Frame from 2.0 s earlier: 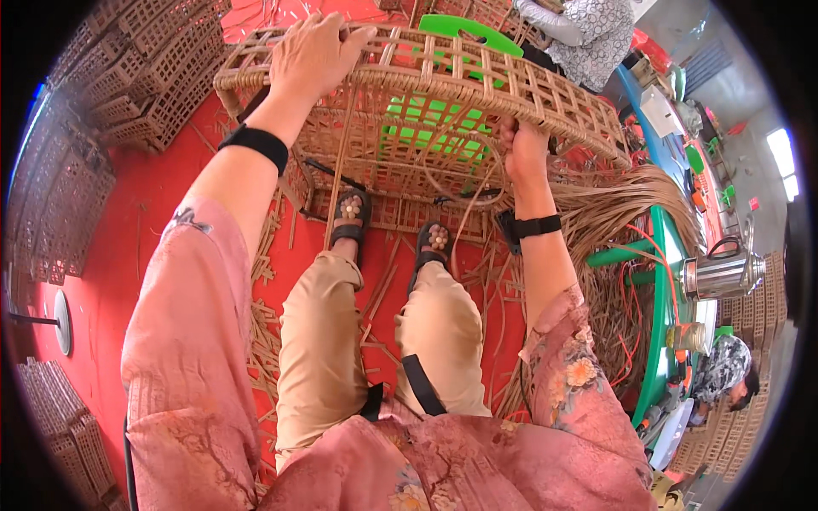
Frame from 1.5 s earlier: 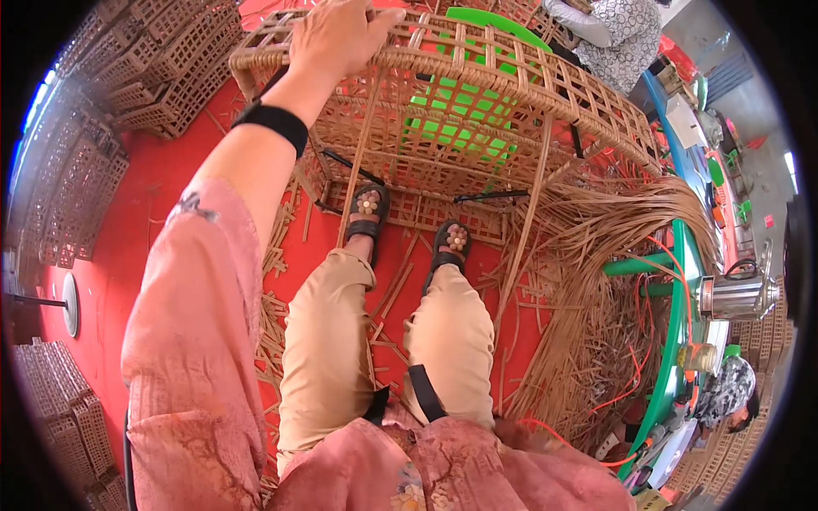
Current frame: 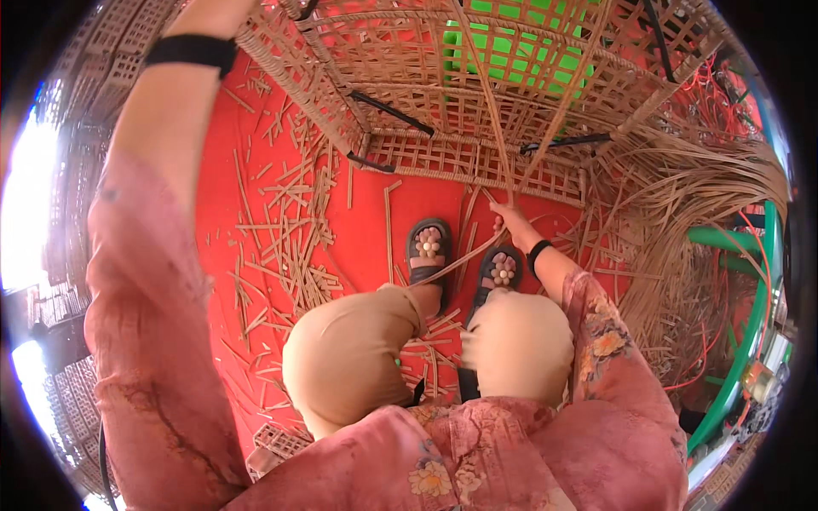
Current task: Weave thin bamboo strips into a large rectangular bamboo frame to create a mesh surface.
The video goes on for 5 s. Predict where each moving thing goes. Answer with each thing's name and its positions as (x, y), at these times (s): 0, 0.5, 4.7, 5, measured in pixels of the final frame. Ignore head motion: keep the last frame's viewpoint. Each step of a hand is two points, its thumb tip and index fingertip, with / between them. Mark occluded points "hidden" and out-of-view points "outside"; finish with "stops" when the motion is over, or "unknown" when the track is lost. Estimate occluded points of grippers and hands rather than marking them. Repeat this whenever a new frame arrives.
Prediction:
rectangular woven bamboo frame: (479, 70) hidden (436, 134) (436, 134)
long thin bamboo strip: (524, 185) (516, 195) (635, 494) outside
right hand: (488, 200)/(491, 210) (499, 183)/(497, 192) unknown

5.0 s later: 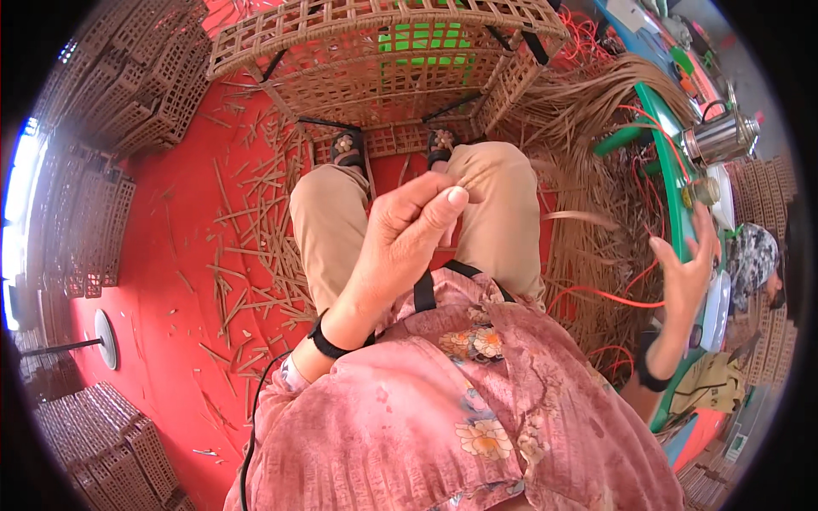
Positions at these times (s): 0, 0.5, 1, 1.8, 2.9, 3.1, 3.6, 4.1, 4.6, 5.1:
rectangular woven bamboo frame: (390, 70) (390, 70) (390, 70) (390, 70) (386, 61) (387, 78) (385, 117) (414, 163) (397, 148) (399, 146)
long thin bamboo strip: (575, 217) (554, 184) (343, 79) (413, 87) (384, 111) (384, 156) (369, 196) hidden hidden hidden
left hand: (460, 193)/(476, 199) (451, 256)/(445, 256) (322, 133)/(371, 115) (433, 238)/(444, 255) (210, 74)/(224, 70) (204, 120)/(218, 111) (204, 168)/(217, 158) (251, 143)/(238, 123) (333, 125)/(335, 98) (342, 124)/(339, 102)
right hand: (670, 234)/(698, 205) (683, 56)/(647, 33) (377, 208)/(365, 200) (407, 67)/(383, 80) (385, 97)/(377, 96) (378, 96)/(370, 98) (364, 127)/(354, 118) (422, 147)/(381, 145) (387, 139)/(361, 129) (388, 139)/(366, 128)

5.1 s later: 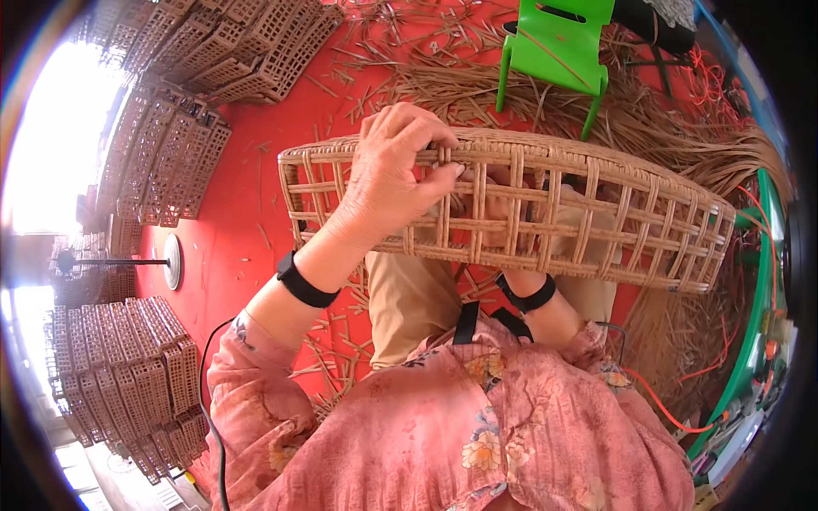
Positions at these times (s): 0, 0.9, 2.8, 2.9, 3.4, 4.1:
rectangular woven bamboo frame: (505, 204) (511, 192) (497, 201) (500, 203) (480, 205) (480, 205)
long thin bamboo strip: hidden (445, 138) (467, 145) (478, 129) (413, 108) (439, 212)
left hand: (445, 168)/(445, 144) (453, 151)/(447, 131) (458, 147)/(466, 135) (458, 134)/(463, 126) (361, 12)/(375, 1) (439, 185)/(441, 163)
right hand: (496, 190)/(474, 166) (545, 189)/(497, 156) (509, 183)/(486, 157) (511, 188)/(493, 166) (530, 313)/(524, 277) (515, 228)/(505, 211)

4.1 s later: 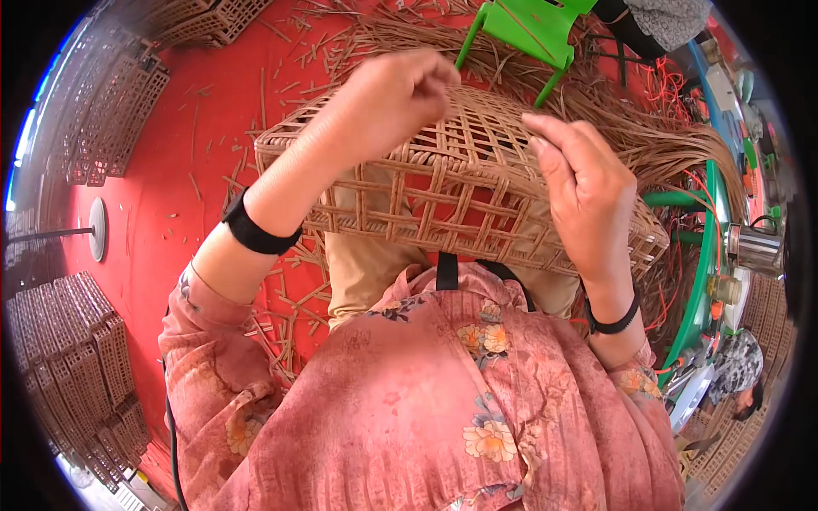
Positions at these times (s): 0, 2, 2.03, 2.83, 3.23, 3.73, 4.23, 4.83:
rectangular woven bamboo frame: (460, 172) (447, 188) (446, 188) (458, 170) (485, 173) (498, 178) (505, 170) (523, 126)
long thin bamboo strip: (442, 128) (446, 146) (447, 146) (468, 122) (440, 140) (447, 133) (486, 141) (479, 51)
left hand: (448, 99)/(450, 81) (445, 142)/(450, 120) (445, 143)/(452, 119) (440, 136)/(466, 110) (440, 161)/(452, 133) (449, 155)/(460, 127) (440, 139)/(463, 122) (454, 57)/(472, 50)
right hand: (540, 139)/(536, 121) (474, 140)/(484, 135) (473, 140)/(483, 136) (484, 123)/(495, 117) (452, 156)/(464, 150) (455, 147)/(465, 146) (449, 285)/(435, 281) (460, 166)/(465, 159)

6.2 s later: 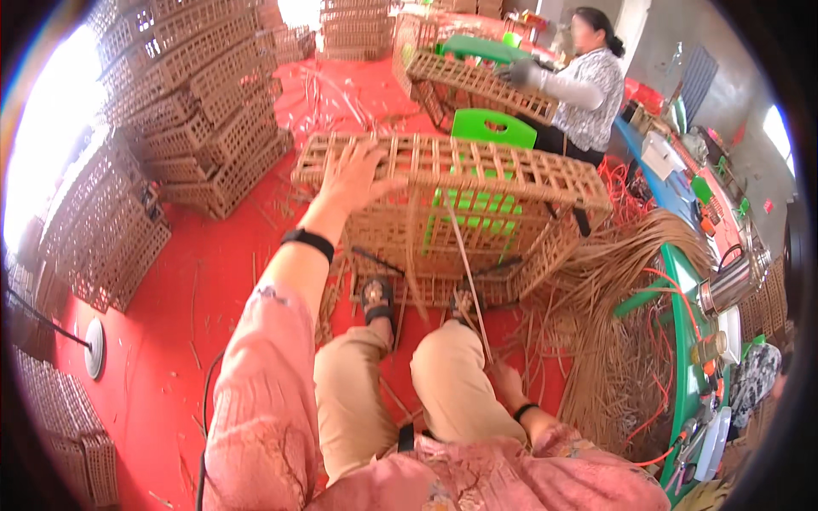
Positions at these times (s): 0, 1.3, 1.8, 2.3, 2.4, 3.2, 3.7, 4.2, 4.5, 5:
rectangular woven bamboo frame: (447, 215) (436, 211) (437, 214) (430, 213) (431, 217) (443, 249) (452, 243) (442, 220) stops
long thin bamboo strip: (469, 281) (426, 314) (428, 317) (474, 299) (462, 275) (458, 286) stops
long thin bamboo strip: (412, 255) (412, 255) (412, 255) (412, 255) (412, 255) (412, 255) (412, 255) (412, 255) (453, 226) (393, 317)
right hand: (485, 363)/(486, 352) (426, 219)/(426, 224) (423, 200)/(427, 201) (498, 402)/(499, 397) (493, 403)/(494, 397) (537, 280)/(548, 275) (523, 299)/(528, 293) (489, 274)/(493, 267) (436, 246)/(440, 240) (262, 312)/(261, 303)

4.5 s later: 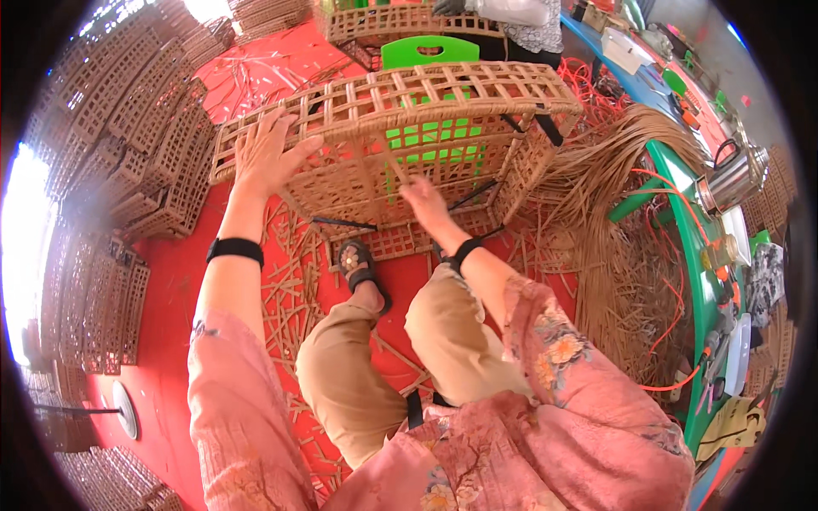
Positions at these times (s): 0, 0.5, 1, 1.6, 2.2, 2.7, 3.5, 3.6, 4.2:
rectangular woven bamboo frame: (396, 153) (401, 154) (411, 169) (416, 148) (403, 156) (397, 194) stops
long thin bamboo strip: (436, 231) (436, 231) (436, 231) (436, 231) (479, 250) (534, 471) (618, 440) (623, 431) (583, 236)
long thin bamboo strip: (396, 172) (370, 284) (423, 269) (418, 349) stops
left hand: (319, 142)/(291, 114) (308, 133)/(285, 110) (309, 137)/(288, 104) (299, 157)/(274, 123) (319, 174)/(286, 140) (543, 327)/(553, 272) (497, 322)/(492, 316) (469, 333)/(462, 333) (465, 317)/(456, 261)
right hand: (405, 189)/(409, 181) (240, 316)/(237, 307) outside (482, 281)/(489, 263) (495, 287)/(498, 290) (565, 359)/(566, 320) (757, 318)/(754, 274) unknown

